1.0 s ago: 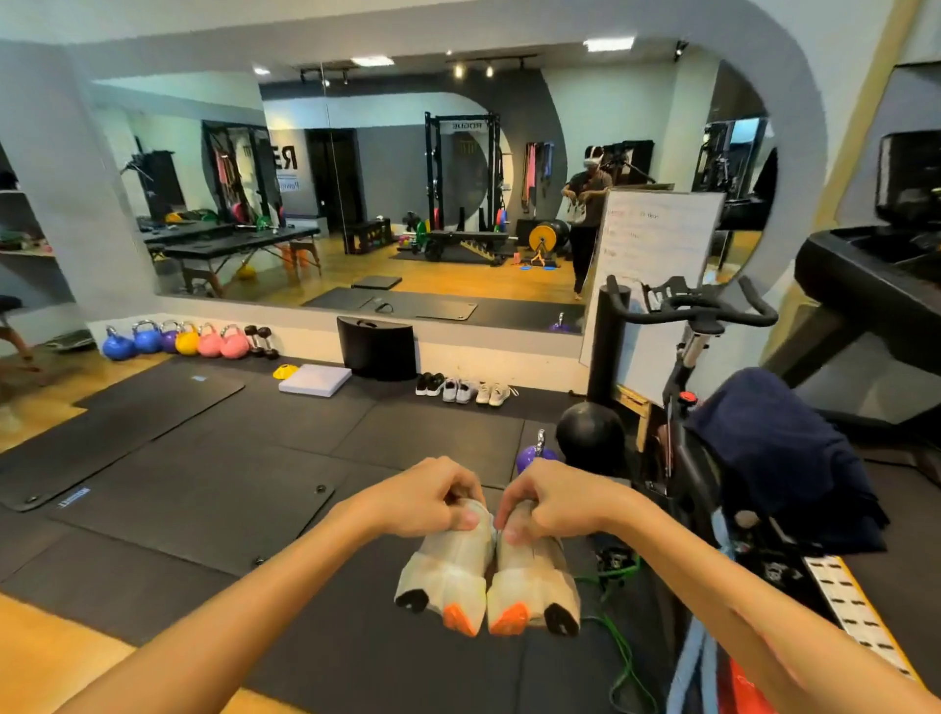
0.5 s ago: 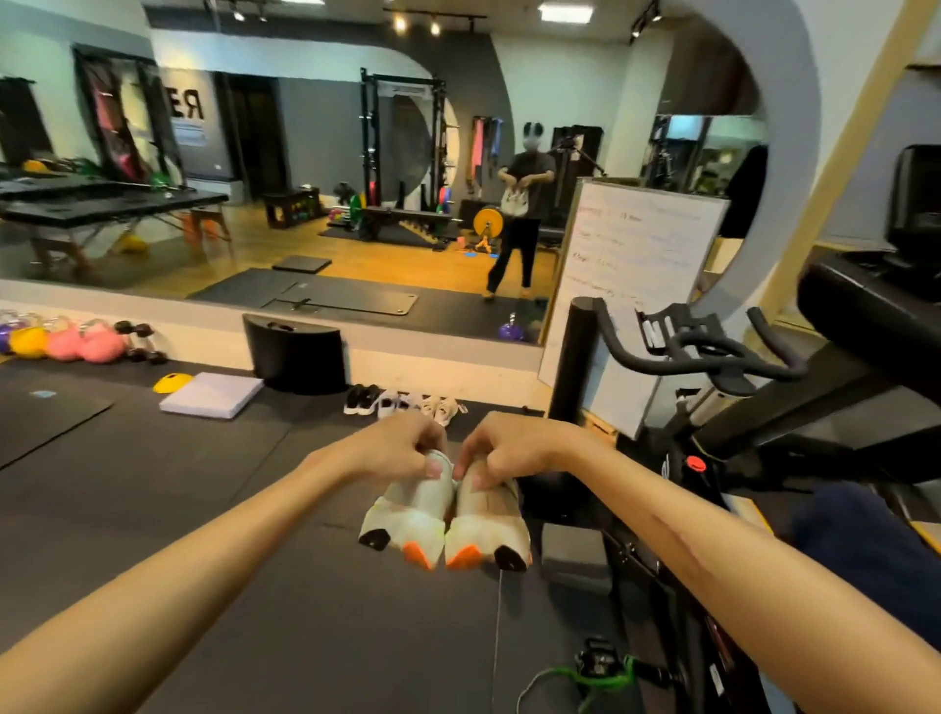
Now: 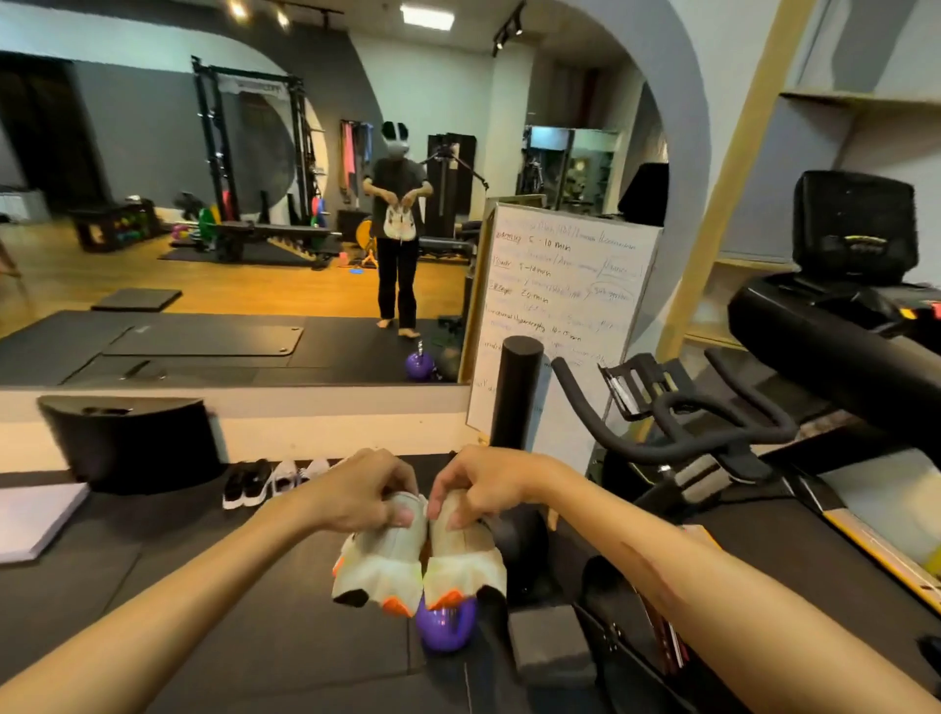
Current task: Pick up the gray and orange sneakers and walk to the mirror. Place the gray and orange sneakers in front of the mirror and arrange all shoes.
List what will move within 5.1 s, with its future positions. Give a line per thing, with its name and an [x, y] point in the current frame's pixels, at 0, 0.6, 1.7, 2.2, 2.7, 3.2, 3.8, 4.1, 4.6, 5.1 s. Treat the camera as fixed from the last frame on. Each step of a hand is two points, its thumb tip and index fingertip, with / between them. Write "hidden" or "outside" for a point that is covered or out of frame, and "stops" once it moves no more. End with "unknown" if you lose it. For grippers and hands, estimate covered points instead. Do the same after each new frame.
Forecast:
gray and orange sneaker: [382, 556] [364, 434] [388, 431] [386, 476] [383, 472] [387, 472] [372, 456] [360, 456] stops
gray and orange sneaker: [463, 556] [402, 412] [406, 414] [405, 467] [400, 458] [403, 461] [392, 462] stops
lavender-gray trainer: [284, 478] [284, 478] [284, 478] [284, 478] [284, 478] [284, 478] [284, 478] [283, 485] [283, 482] [279, 441]
lavender-gray trainer: [313, 473] [313, 473] [313, 473] [313, 473] [313, 473] [313, 473] [313, 473] [310, 480] [308, 476] [296, 446]
left hand: [406, 514]/[415, 506] [369, 404]/[374, 402] [384, 443]/[387, 444] [381, 495]/[384, 494] [357, 481]/[349, 480] [352, 482]/[347, 485] [314, 476]/[310, 477] [287, 504]/[283, 500] [284, 503]/[282, 499] [289, 438]/[285, 438]
right hand: [450, 513]/[430, 509] [400, 405]/[386, 404] [410, 434]/[407, 435] [413, 490]/[410, 489] [387, 473]/[401, 482] [397, 477]/[403, 477] [363, 469]/[377, 461] [302, 498]/[300, 491] [308, 495]/[304, 497] [288, 439]/[287, 437]

